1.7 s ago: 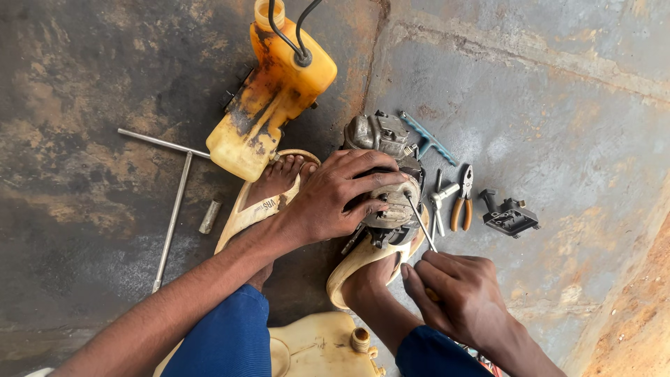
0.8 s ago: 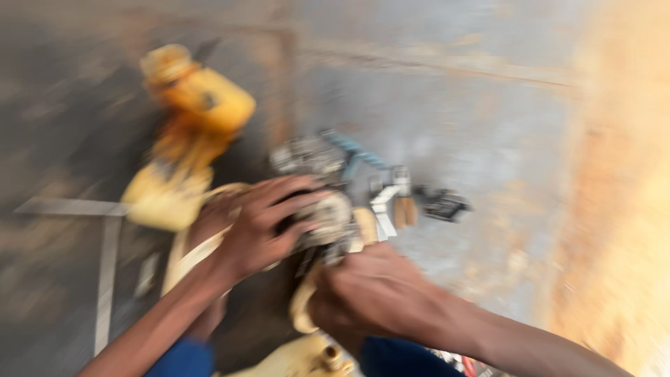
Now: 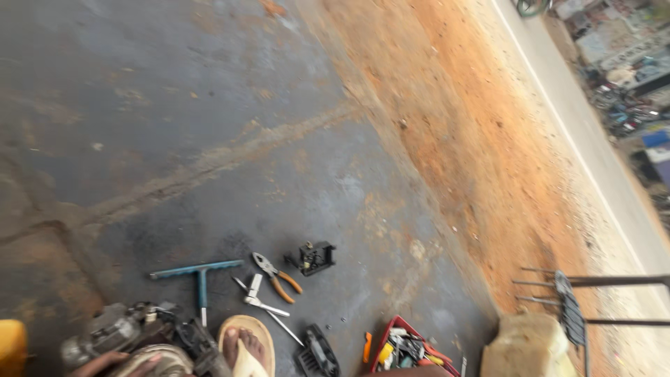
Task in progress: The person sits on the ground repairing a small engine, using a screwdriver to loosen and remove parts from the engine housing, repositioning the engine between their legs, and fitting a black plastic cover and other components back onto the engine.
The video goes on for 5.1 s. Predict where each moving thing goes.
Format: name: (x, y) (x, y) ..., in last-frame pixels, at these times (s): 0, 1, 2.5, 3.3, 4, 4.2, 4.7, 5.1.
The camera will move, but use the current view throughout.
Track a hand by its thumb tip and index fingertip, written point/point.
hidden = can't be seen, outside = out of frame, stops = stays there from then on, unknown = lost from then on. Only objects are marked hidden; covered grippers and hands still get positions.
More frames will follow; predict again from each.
small metal engine: (144, 346) (112, 337) (148, 332) (150, 348) (160, 356) (156, 359) (159, 358) (162, 348)
orange T-handle screwdriver: hidden (311, 292) (325, 292) stops
black vented plastic cover: (316, 354) (316, 354) (316, 354) (316, 354) (313, 339) (317, 336) (319, 335) (322, 312)
left hand: (154, 365)/(161, 335) (104, 372)/(120, 334) (121, 363)/(70, 309) outside/(97, 358) outside outside outside outside
right hand: outside (278, 312)/(286, 312) (199, 362)/(207, 301) (267, 336)/(265, 323) (300, 352)/(313, 320) (309, 354)/(318, 322) (318, 351)/(322, 320) (327, 319)/(329, 299)

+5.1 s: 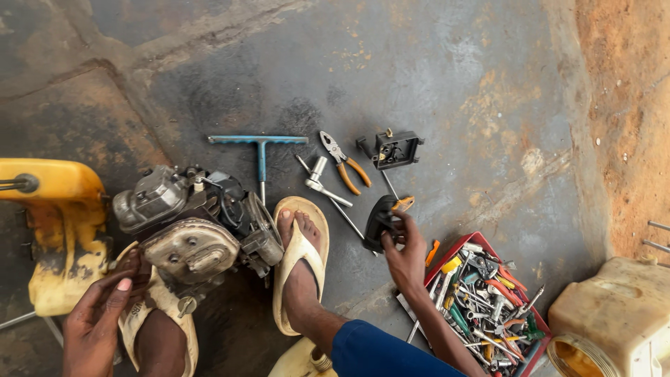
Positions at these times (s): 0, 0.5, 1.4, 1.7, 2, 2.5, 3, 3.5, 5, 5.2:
small metal engine: (195, 232) (195, 232) (195, 232) (195, 232) (189, 223) (188, 221) (155, 221) (109, 210) (145, 216) (145, 216)
black vented plastic cover: (382, 222) (298, 270) (183, 288) (180, 290) (187, 291) (184, 288) (144, 292) (3, 281) (157, 271) (158, 269)
left hand: (123, 285)/(132, 272) (176, 327)/(184, 295) (139, 323)/(144, 302) (141, 319)/(145, 296) (143, 322)/(146, 298) (146, 317)/(152, 294) (112, 321)/(108, 301) (15, 321)/outside (113, 299)/(114, 281) (120, 296)/(115, 275)
right hand: (385, 234)/(393, 211) (311, 283)/(310, 249) (235, 273)/(236, 247) (229, 275)/(234, 226) (232, 285)/(235, 219) (234, 264)/(229, 212) (209, 267)/(209, 209) (188, 255)/(193, 199) (216, 252)/(204, 225) (216, 252)/(202, 226)

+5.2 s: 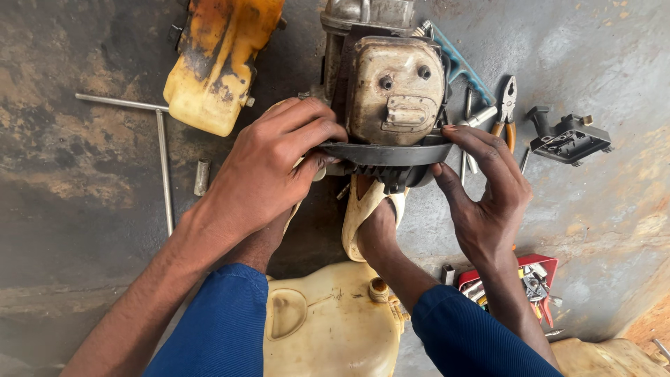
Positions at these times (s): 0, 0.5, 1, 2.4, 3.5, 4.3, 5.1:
black vented plastic cover: (385, 157) (384, 153) (381, 156) (377, 169) (317, 141) (388, 156) (389, 158)
left hand: (322, 160)/(336, 137) (315, 152)/(334, 127) (314, 154)/(329, 133) (302, 163)/(332, 143) (263, 160)/(264, 138) (315, 147)/(338, 130) (303, 155)/(331, 127)
right hand: (431, 168)/(448, 135) (433, 164)/(448, 131) (434, 167)/(444, 132) (459, 192)/(466, 172) (453, 189)/(458, 170) (436, 169)/(452, 136) (436, 166)/(452, 132)

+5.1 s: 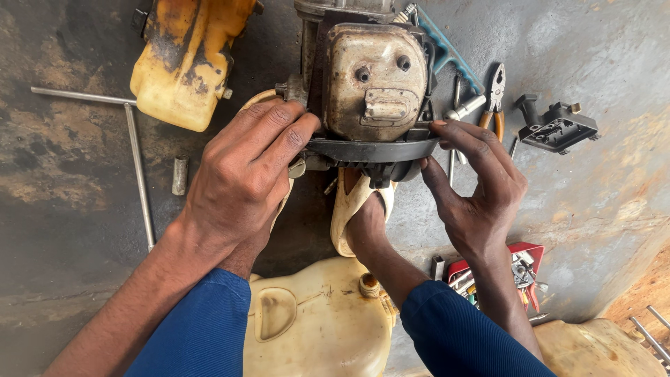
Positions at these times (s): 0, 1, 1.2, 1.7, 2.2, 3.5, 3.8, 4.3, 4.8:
orange T-handle screwdriver: (513, 148) (513, 148) (513, 148) (513, 148) (513, 148) (513, 148) (513, 148) (513, 148) (523, 170)
black vented plastic cover: (372, 152) (371, 156) (371, 155) (375, 147) (372, 146) (368, 141) (358, 148) stops
right hand: (422, 160)/(438, 124) (574, 120)/(589, 117) (573, 119)/(587, 121) (476, 179)/(490, 169) (411, 165)/(427, 160) (404, 160)/(410, 154) (394, 176)/(407, 159) (408, 162)/(421, 151) (512, 188)/(525, 149)

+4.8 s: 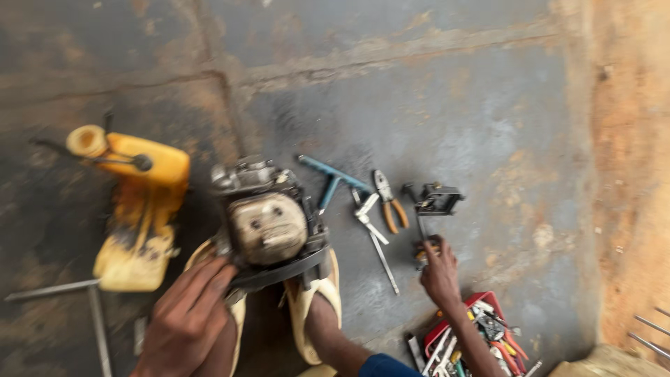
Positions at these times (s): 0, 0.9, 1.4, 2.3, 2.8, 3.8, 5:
orange T-handle screwdriver: (425, 246) (364, 301) (322, 323) (325, 301) (348, 298) (335, 312) (333, 312)
left hand: (215, 303)/(225, 269) (215, 296)/(231, 264) (214, 295)/(229, 265) (219, 283)/(224, 264) (221, 283)/(223, 266) (221, 279)/(224, 260) (217, 283)/(222, 261)
right hand: (426, 263)/(420, 230) (374, 312)/(368, 292) (346, 338)/(315, 319) (342, 316)/(334, 287) (356, 309)/(354, 265) (354, 340)/(337, 297) (338, 345)/(324, 299)

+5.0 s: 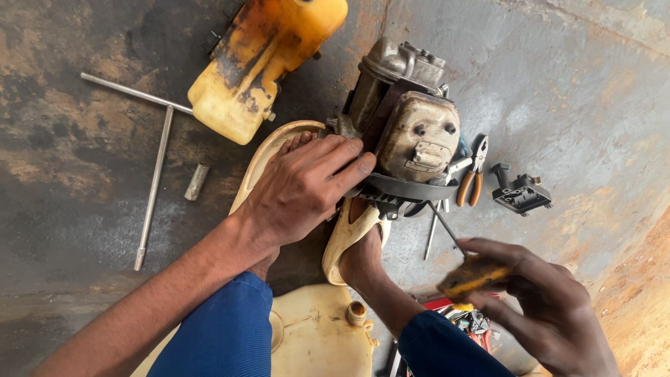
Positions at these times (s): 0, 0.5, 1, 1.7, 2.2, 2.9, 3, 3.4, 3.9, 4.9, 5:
orange T-handle screwdriver: (469, 266) (460, 263) (466, 258) (465, 250) (460, 263) (459, 248) (457, 245) (445, 236) (445, 233) (467, 259) (467, 254)
left hand: (344, 177)/(367, 158) (342, 178)/(365, 157) (347, 178)/(369, 156) (349, 174)/(368, 157) (340, 175)/(367, 155) (358, 200)/(348, 138) (350, 220)/(353, 134) (336, 207)/(353, 131) (353, 202)/(360, 121) stops
right hand: (469, 301)/(462, 249) (471, 293)/(484, 245) (464, 279)/(493, 232) (484, 246)/(478, 221) (457, 289)/(483, 248) (447, 273)/(431, 225) (448, 266)/(429, 231) (458, 290)/(439, 250) (476, 294)/(450, 269) (443, 286)/(469, 246) (425, 275)/(460, 225)

